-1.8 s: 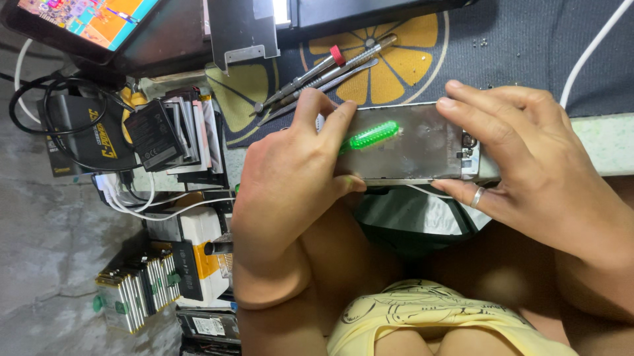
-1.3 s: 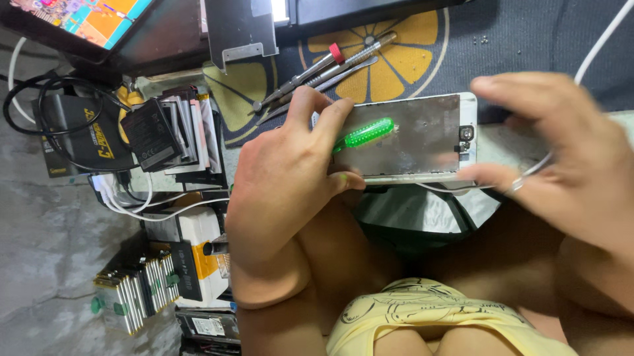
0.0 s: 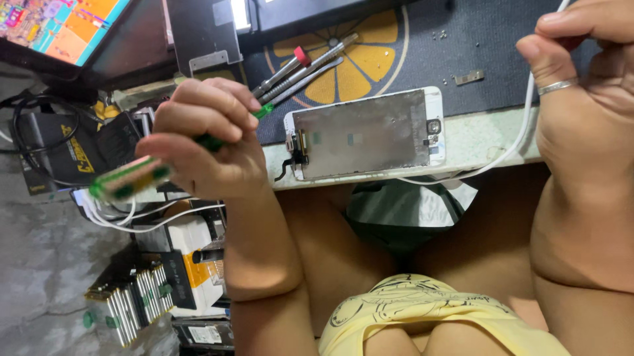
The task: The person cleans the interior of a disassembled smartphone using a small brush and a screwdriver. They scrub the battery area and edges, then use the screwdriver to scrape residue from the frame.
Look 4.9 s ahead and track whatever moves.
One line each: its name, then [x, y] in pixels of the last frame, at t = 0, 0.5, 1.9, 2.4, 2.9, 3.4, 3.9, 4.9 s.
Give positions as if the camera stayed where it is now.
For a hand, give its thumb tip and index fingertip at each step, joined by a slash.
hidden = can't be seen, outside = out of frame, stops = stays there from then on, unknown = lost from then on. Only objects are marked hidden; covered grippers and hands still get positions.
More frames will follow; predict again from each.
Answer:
green toothbrush: [183, 153] [186, 144] [189, 145] [106, 177] [247, 70] [237, 95] [318, 193] [335, 144]
black and silver metal backplate: [203, 33] [203, 33] [203, 33] [203, 33] [203, 33] [178, 35] [406, 42] [435, 18]
left hand: [143, 156]/[220, 132] [133, 150]/[219, 127] [159, 142]/[244, 125] [191, 111]/[181, 123] [253, 74]/[236, 57] [224, 66]/[217, 63] [342, 104]/[340, 102] [338, 96]/[341, 82]
right hand: [547, 75]/[571, 51] [531, 78]/[556, 60] [547, 70]/[539, 80] [545, 80]/[543, 88] [538, 83]/[541, 83] [537, 82]/[539, 81] [543, 6]/outside [527, 49]/[556, 37]

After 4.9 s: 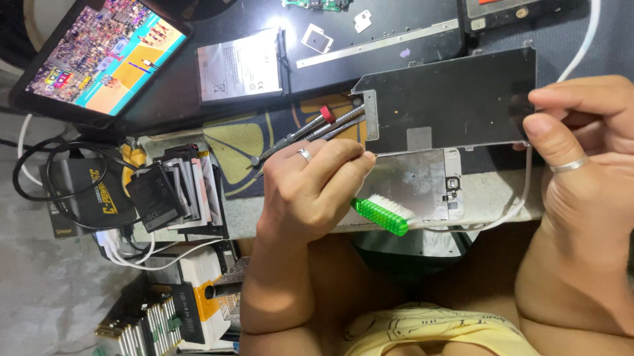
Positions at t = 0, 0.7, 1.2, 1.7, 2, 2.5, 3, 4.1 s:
green toothbrush: [361, 206] [358, 201] [358, 199] [343, 206] [351, 203] [319, 233] [342, 227] [308, 211]
black and silver metal backplate: [448, 104] [448, 102] [448, 105] [444, 110] [458, 132] [445, 154] [442, 150] [445, 201]
left hand: [363, 163]/[367, 154] [362, 157]/[362, 153] [360, 158]/[363, 156] [363, 167]/[362, 159] [355, 159]/[359, 153] [352, 159]/[340, 160] [362, 164]/[371, 151] [374, 223]/[360, 186]
right hand: [524, 125]/[548, 118] [537, 127]/[561, 107] [530, 126]/[564, 97] [526, 123]/[558, 96] [520, 135]/[580, 100] [500, 161]/[514, 170] [501, 162]/[511, 174] [481, 206]/[493, 182]

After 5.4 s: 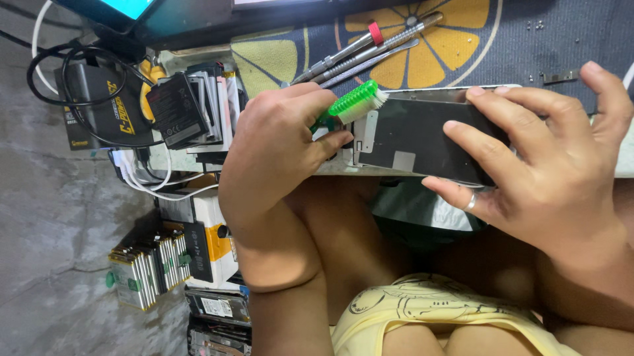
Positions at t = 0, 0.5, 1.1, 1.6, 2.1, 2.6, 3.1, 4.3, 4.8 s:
green toothbrush: [327, 119] [327, 119] [326, 120] [326, 120] [324, 119] [322, 114] [323, 113] [340, 109] [360, 116]
black and silver metal backplate: [436, 138] [427, 134] [427, 135] [426, 135] [423, 135] [424, 128] [422, 124] stops
left hand: [348, 141]/[335, 114] [350, 141]/[337, 113] [349, 145]/[333, 117] [349, 143]/[333, 116] [347, 139]/[336, 111] [343, 137]/[337, 109] [344, 137]/[340, 107] [365, 140]/[356, 94] [366, 167]/[371, 89]
right hand: [439, 179]/[460, 127] [432, 173]/[449, 121] [427, 173]/[438, 125] [426, 178]/[434, 126] [424, 179]/[433, 123] [458, 172]/[473, 113] [477, 176]/[491, 121] [469, 173]/[489, 131] [470, 171]/[491, 132]

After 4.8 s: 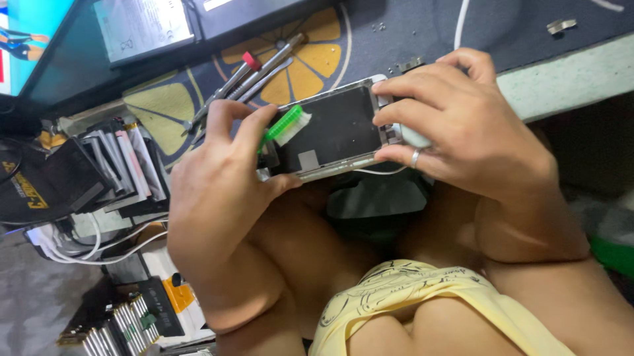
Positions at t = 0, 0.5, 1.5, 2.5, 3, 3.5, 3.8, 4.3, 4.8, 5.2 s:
green toothbrush: [269, 136] [276, 137] [256, 148] [254, 142] [273, 141] [277, 143] [264, 147] [264, 141] [270, 116] [284, 116]
left hand: [292, 181]/[270, 110] [294, 182]/[276, 115] [276, 186]/[258, 124] [281, 173]/[260, 122] [293, 182]/[280, 109] [294, 180]/[284, 108] [287, 183]/[272, 118] [286, 171]/[278, 115] [281, 119]/[277, 106] [286, 117]/[273, 111]
right hand: [381, 160]/[385, 122] [386, 164]/[390, 113] [388, 159]/[387, 113] [393, 155]/[397, 132] [394, 151]/[397, 130] [393, 157]/[397, 120] [394, 154]/[397, 122] [393, 157]/[388, 136] [390, 158]/[387, 129] [390, 157]/[383, 127]

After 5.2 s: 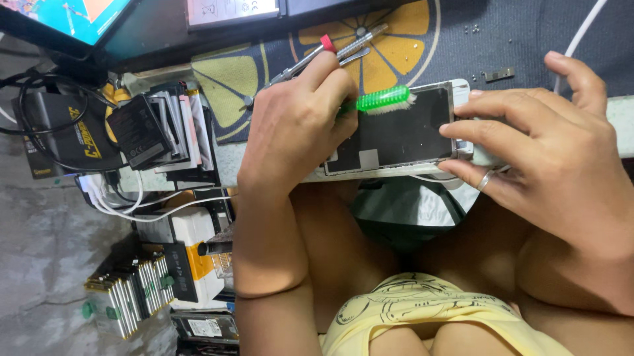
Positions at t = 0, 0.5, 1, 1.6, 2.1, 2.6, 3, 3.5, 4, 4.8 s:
right hand: [453, 165]/[455, 133] [446, 164]/[456, 133] [446, 165]/[458, 136] [447, 167]/[452, 132] [441, 170]/[447, 125] [439, 172]/[440, 119] [436, 170]/[441, 120] [435, 170]/[446, 124] [434, 170]/[443, 125] [433, 165]/[444, 123]

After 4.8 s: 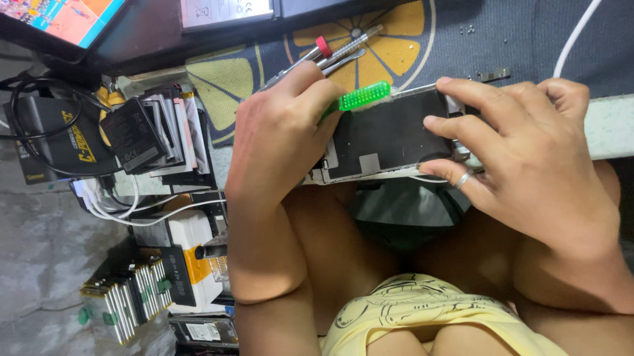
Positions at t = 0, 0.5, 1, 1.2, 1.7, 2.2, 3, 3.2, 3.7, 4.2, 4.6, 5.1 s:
green toothbrush: [337, 105] [341, 129] [335, 146] [339, 149] [352, 167] [355, 170] [357, 185] [365, 184] [298, 162] [305, 167] [303, 176] [296, 169]
white-framed phone screen assembly: [387, 133] [389, 132] [389, 129] [389, 129] [386, 133] [384, 134] [393, 142] [409, 123] [427, 103] [434, 120] [434, 121] [430, 127]
black and silver metal backplate: [386, 133] [388, 137] [388, 122] [388, 122] [390, 130] [388, 131] [398, 141] [411, 125] [423, 107] [429, 126] [429, 127] [426, 131]
left hand: [341, 109]/[338, 98] [350, 120]/[348, 116] [362, 170]/[354, 119] [363, 178]/[357, 124] [366, 177]/[369, 136] [365, 182]/[364, 150] [369, 172]/[379, 136] [367, 164]/[386, 123] [341, 116]/[327, 83] [339, 135]/[347, 116] [346, 148]/[354, 125] [340, 142]/[342, 122]
right hand: [429, 167]/[439, 125] [427, 168]/[437, 126] [430, 164]/[440, 121] [432, 167]/[442, 123] [448, 167]/[447, 128] [451, 146]/[451, 128] [451, 130]/[477, 92] [471, 129]/[523, 61] [493, 117]/[539, 84] [496, 112]/[540, 91] [492, 110]/[539, 97] [497, 124]/[489, 109]

